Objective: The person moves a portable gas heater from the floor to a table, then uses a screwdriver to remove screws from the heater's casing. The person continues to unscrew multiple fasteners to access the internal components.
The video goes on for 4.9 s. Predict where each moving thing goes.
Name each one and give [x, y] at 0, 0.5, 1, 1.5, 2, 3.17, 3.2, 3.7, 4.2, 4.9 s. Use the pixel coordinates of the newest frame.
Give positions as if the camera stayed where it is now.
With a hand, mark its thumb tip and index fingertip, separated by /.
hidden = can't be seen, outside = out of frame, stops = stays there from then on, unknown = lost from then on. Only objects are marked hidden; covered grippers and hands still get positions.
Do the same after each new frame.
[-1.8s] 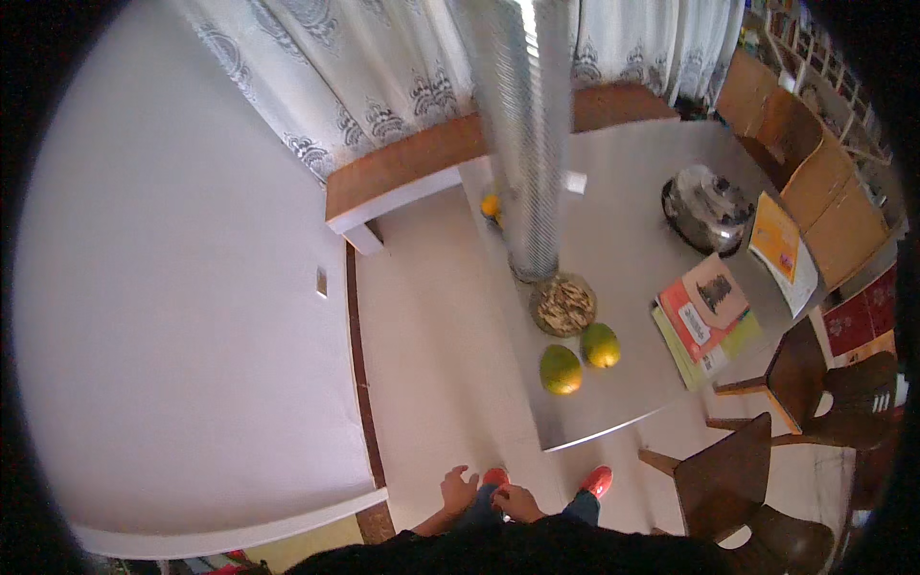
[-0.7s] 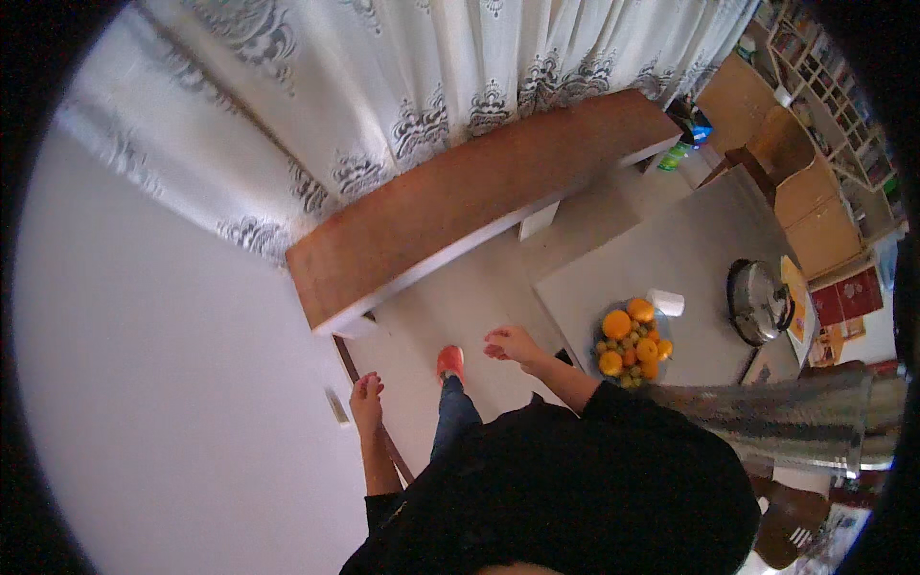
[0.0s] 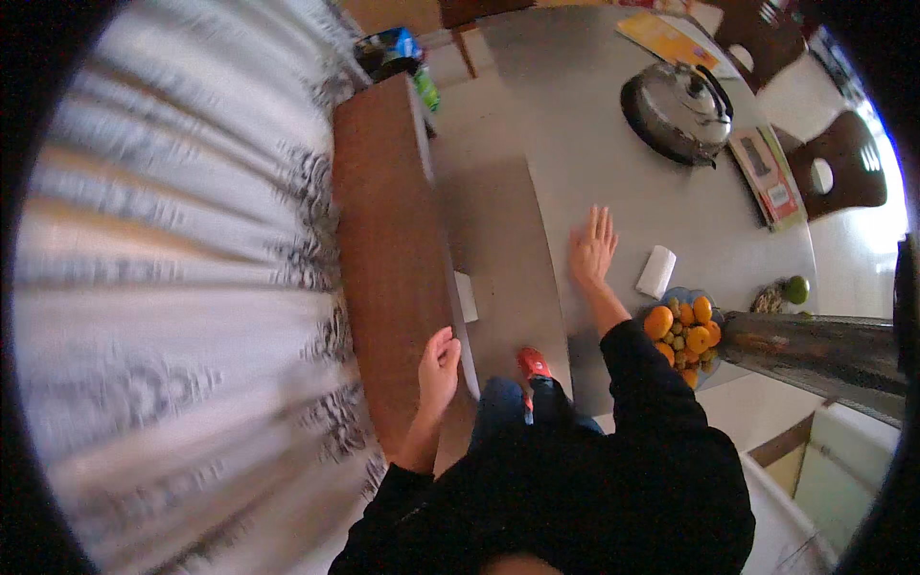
left hand: [455, 343]/[449, 331] [586, 171]/[594, 144] [610, 173]/[630, 159] [575, 207]/[603, 221] [560, 258]/[587, 281] [565, 257]/[583, 286] [564, 258]/[582, 288] [543, 59]/[561, 49] [552, 63]/[567, 53] [596, 29]/[612, 33]
right hand: [577, 229]/[596, 206] [587, 215]/[610, 196] [581, 210]/[605, 195] [601, 221]/[620, 225] [572, 252]/[574, 252] [572, 242]/[574, 243] [561, 237]/[562, 236] [511, 95]/[509, 97] [582, 35]/[604, 38] [569, 33]/[592, 37]

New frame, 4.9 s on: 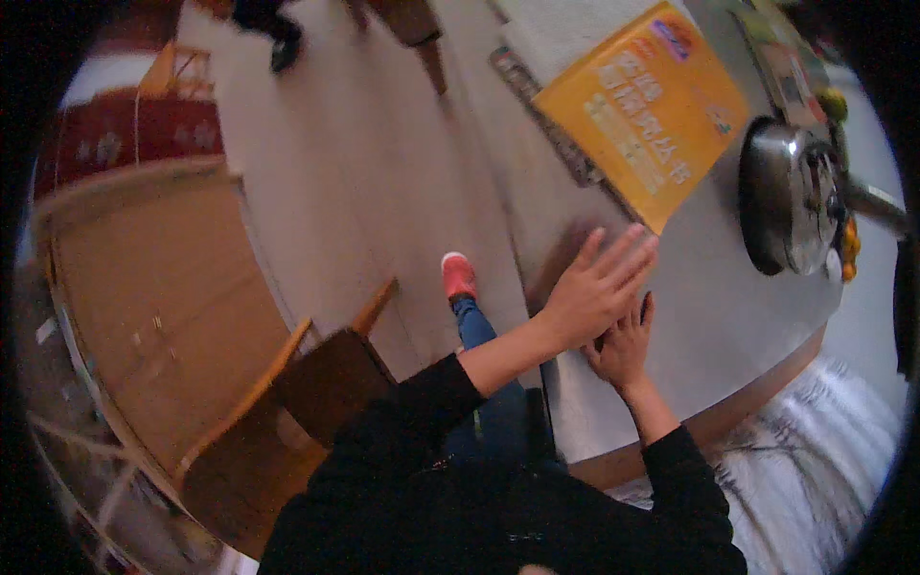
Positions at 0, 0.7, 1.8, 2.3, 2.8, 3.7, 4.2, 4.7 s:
stove door with wire guard and handle: hidden hidden [632, 196] [632, 192] [602, 199] [615, 195] [587, 160] [577, 177]
left hand: [632, 296]/[647, 262] [585, 326]/[628, 285] [629, 234]/[609, 242] [633, 253]/[617, 248] [595, 228]/[567, 218] [616, 226]/[595, 227] [625, 207]/[600, 217] [590, 215]/[571, 224]
right hand: [585, 329]/[604, 287] [585, 304]/[612, 286] [568, 285]/[564, 284] [564, 273]/[563, 273] [565, 270]/[569, 268] [580, 269]/[581, 267] [487, 462]/[485, 464] [481, 471]/[478, 467]

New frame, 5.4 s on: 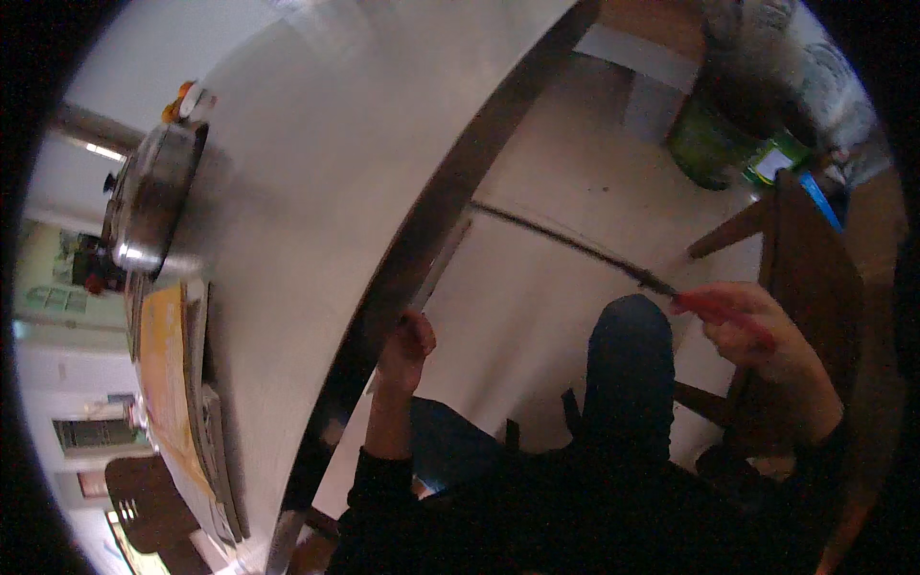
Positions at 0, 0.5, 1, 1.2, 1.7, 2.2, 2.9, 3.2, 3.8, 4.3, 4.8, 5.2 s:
stove door with wire guard and handle: [382, 334] [397, 340] [356, 368] [354, 366] [346, 361] [342, 364] [333, 367] stops
long fire tongs with red handles: [632, 273] [592, 276] [568, 346] [565, 346] [398, 309] [394, 293] [403, 275] stops
metal ash drawer: [377, 289] [377, 289] [377, 289] [377, 289] [377, 289] [377, 289] [371, 299] [367, 302] [374, 304] [359, 302] stops
left hand: [375, 305]/[408, 315] [384, 352]/[420, 376] [361, 407]/[392, 425] [360, 406]/[391, 429] [357, 408]/[388, 427] [359, 419]/[396, 437] [364, 422]/[404, 430] [374, 418]/[412, 431] stops
right hand: [735, 319]/[690, 299] [686, 290]/[659, 273] [686, 362]/[656, 327] [699, 378]/[664, 330] [419, 330]/[423, 316] [395, 299]/[400, 290] [409, 288]/[409, 284] [386, 288]/[378, 285] [409, 313]/[413, 315] [381, 298]/[384, 294] [386, 286]/[369, 283] [375, 292]/[368, 287]

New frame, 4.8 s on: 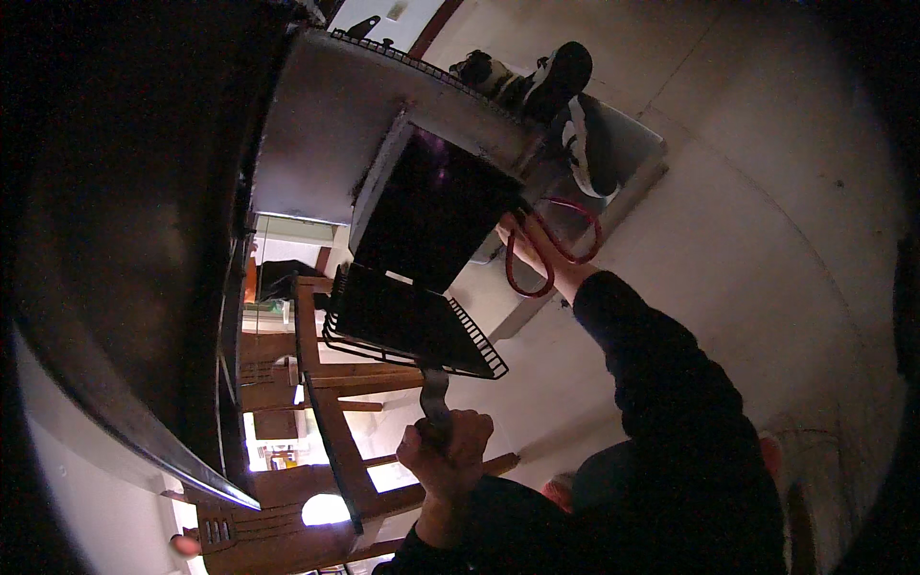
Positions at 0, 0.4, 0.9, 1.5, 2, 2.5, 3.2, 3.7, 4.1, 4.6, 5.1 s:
stove door with wire guard and handle: [408, 325] [406, 326] [405, 330] [405, 329] [404, 332] [406, 329] [405, 328] [404, 331] [385, 348] [399, 354] [391, 346]
left hand: [396, 426]/[453, 457] [393, 429]/[449, 459] [392, 423]/[445, 455] [393, 425]/[446, 459] [391, 426]/[440, 462] [390, 435]/[439, 462] [390, 438]/[440, 465] [389, 426]/[435, 461] [387, 420]/[422, 449] [406, 407]/[445, 432] [396, 404]/[432, 425]
right hand: [531, 227]/[509, 218] [520, 231]/[510, 223] [543, 225]/[514, 215] [529, 219]/[515, 211] [525, 221]/[521, 217] [518, 215]/[513, 209] [525, 214]/[525, 210] [507, 329]/[514, 322] [559, 302]/[538, 275] [496, 238]/[497, 217] [526, 241]/[532, 232]

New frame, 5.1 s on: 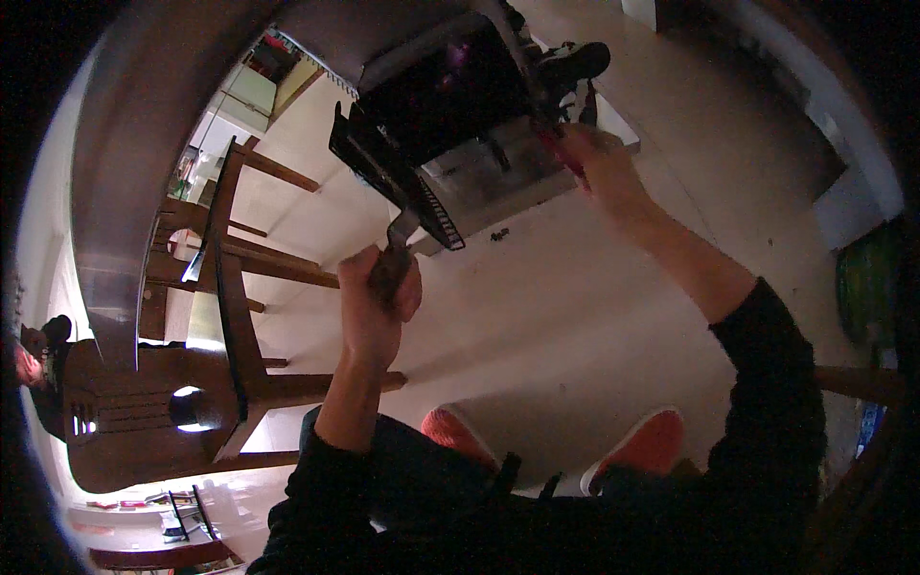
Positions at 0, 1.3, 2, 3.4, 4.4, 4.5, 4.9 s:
long fire tongs with red handles: [546, 129] [552, 180] [535, 166] [536, 168] [509, 202] [515, 201] [493, 166]
left hand: [367, 241]/[395, 279] [351, 238]/[394, 264] [349, 238]/[389, 265] [365, 232]/[398, 272] [341, 236]/[370, 286] stops
right hand: [555, 137]/[551, 140] [564, 228]/[565, 192] [556, 207]/[557, 168] [550, 212]/[571, 169] [511, 248]/[522, 216] [512, 241]/[520, 210] [493, 192]/[488, 187]

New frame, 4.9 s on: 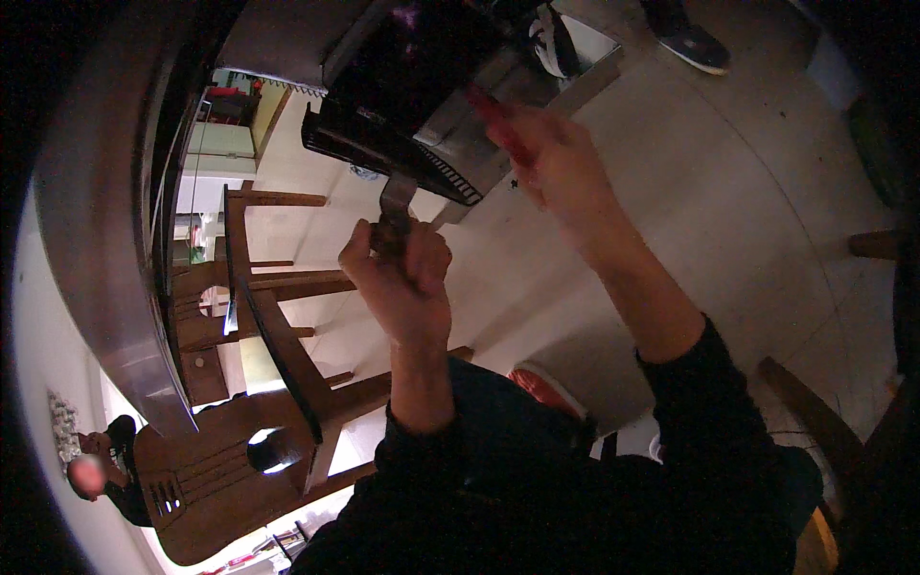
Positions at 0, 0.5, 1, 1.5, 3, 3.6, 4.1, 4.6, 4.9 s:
stove door with wire guard and handle: [388, 152] [405, 142] [389, 153] [390, 150] [394, 143] [400, 141] stops
long fire tongs with red handles: [486, 109] [469, 109] [457, 94] [445, 101] [545, 97] [537, 120] [492, 143] [517, 132] [536, 126]
left hand: [352, 221]/[403, 266] [365, 201]/[415, 249] [339, 226]/[394, 263] [344, 217]/[395, 255] [360, 219]/[407, 248] [372, 211]/[425, 247] [375, 216]/[430, 251] [372, 211]/[429, 241] [377, 203]/[429, 242]
right hand: [494, 124]/[486, 124] [482, 124]/[477, 122] [459, 79]/[454, 91] [455, 109]/[455, 107] [597, 135]/[564, 119] [580, 131]/[579, 163] [513, 146]/[506, 151] [551, 156]/[532, 142] [579, 162]/[542, 137]

